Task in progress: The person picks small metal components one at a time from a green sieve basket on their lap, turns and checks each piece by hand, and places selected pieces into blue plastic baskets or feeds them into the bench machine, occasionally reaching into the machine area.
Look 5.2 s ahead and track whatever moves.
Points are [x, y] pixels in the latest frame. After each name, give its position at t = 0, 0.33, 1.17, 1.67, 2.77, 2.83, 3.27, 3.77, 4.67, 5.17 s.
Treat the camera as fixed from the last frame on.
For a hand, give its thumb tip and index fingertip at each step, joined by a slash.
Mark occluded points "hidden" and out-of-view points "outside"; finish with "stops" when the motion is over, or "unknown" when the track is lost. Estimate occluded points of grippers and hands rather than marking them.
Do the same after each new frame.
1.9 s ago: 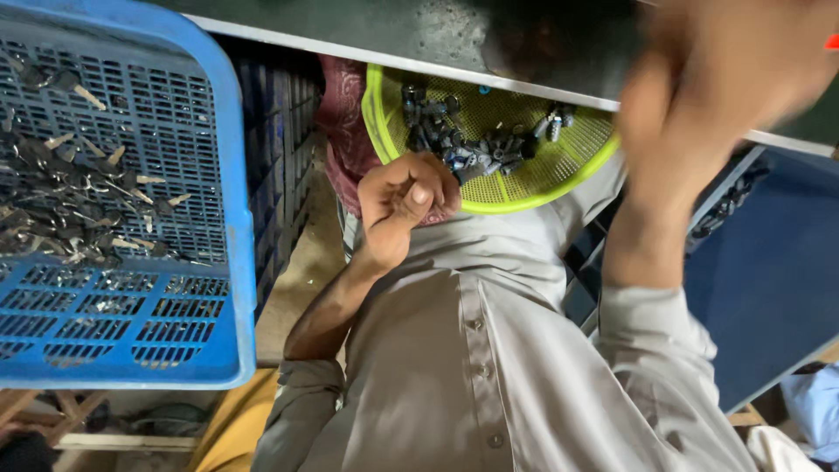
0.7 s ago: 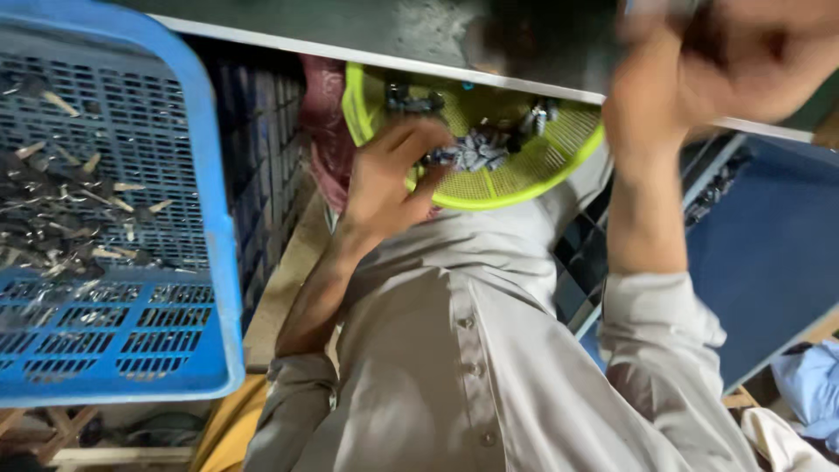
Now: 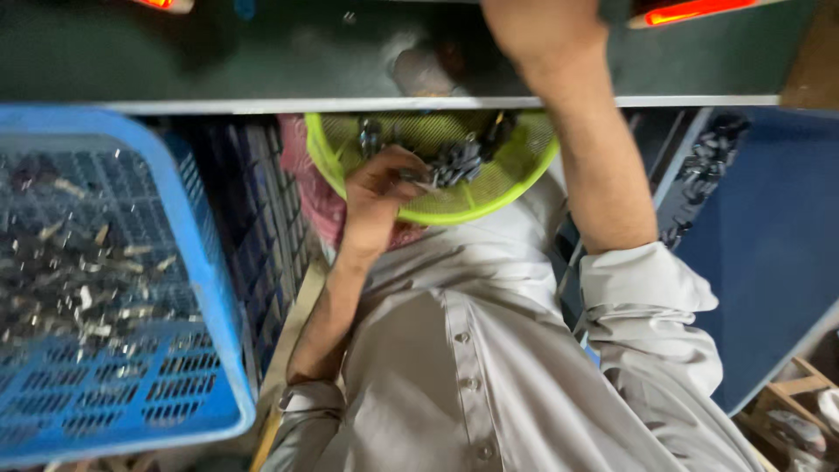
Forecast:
metal lock cylinder with blue cap: [425, 185] [413, 178] [503, 144] hidden hidden hidden hidden hidden hidden hidden
black-headed keys on a ring: [406, 176] [369, 180] hidden hidden hidden hidden hidden hidden hidden hidden
left hand: [426, 193]/[421, 170] [399, 184]/[388, 169] [294, 321]/[290, 302] [416, 143]/[408, 120] [378, 108]/[368, 96] [376, 111]/[367, 99] [369, 121]/[360, 111] [373, 170]/[386, 168] [361, 171]/[354, 159] [261, 354]/[256, 308]

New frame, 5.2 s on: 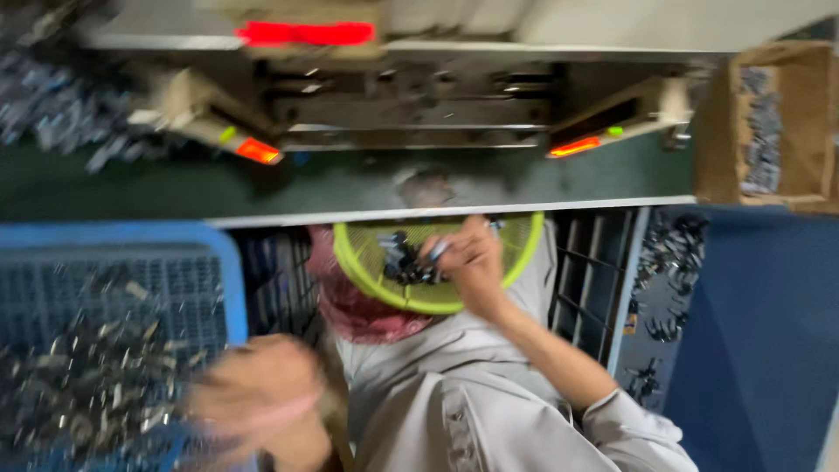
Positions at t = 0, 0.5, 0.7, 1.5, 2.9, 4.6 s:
metal lock cylinder with blue cap: [437, 250] [422, 77] hidden hidden hidden hidden
left hand: [284, 426]/[286, 379] [420, 315]/[413, 283] [424, 274]/[413, 253] [430, 277]/[427, 264] [390, 277]/[395, 272] [378, 287]/[398, 273]
right hand: [436, 255]/[453, 243] [448, 83]/[426, 65] [462, 156]/[448, 157] [442, 279]/[441, 254] [487, 125]/[474, 115] unknown

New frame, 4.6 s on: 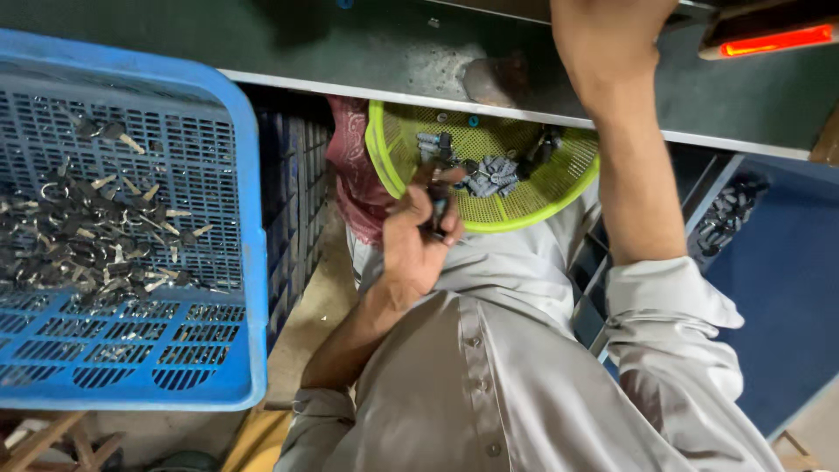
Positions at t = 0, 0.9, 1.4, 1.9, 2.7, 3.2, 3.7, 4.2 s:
metal lock cylinder with blue cap: hidden [463, 213] [476, 184] [476, 219] hidden hidden hidden hidden
black-headed keys on a ring: [437, 210] [432, 197] [433, 248] [437, 243] [377, 211] [415, 188] [426, 197] [393, 308]
metal lock cylinder with blue cap: hidden hidden [372, 183] [397, 186] hidden hidden [467, 183] [489, 177]
left hand: [411, 187]/[434, 175] [440, 209]/[440, 197] [461, 239]/[482, 204] [471, 221]/[471, 195] [404, 200]/[397, 193] [353, 172]/[401, 195] [442, 192]/[434, 179] [418, 269]/[417, 252]

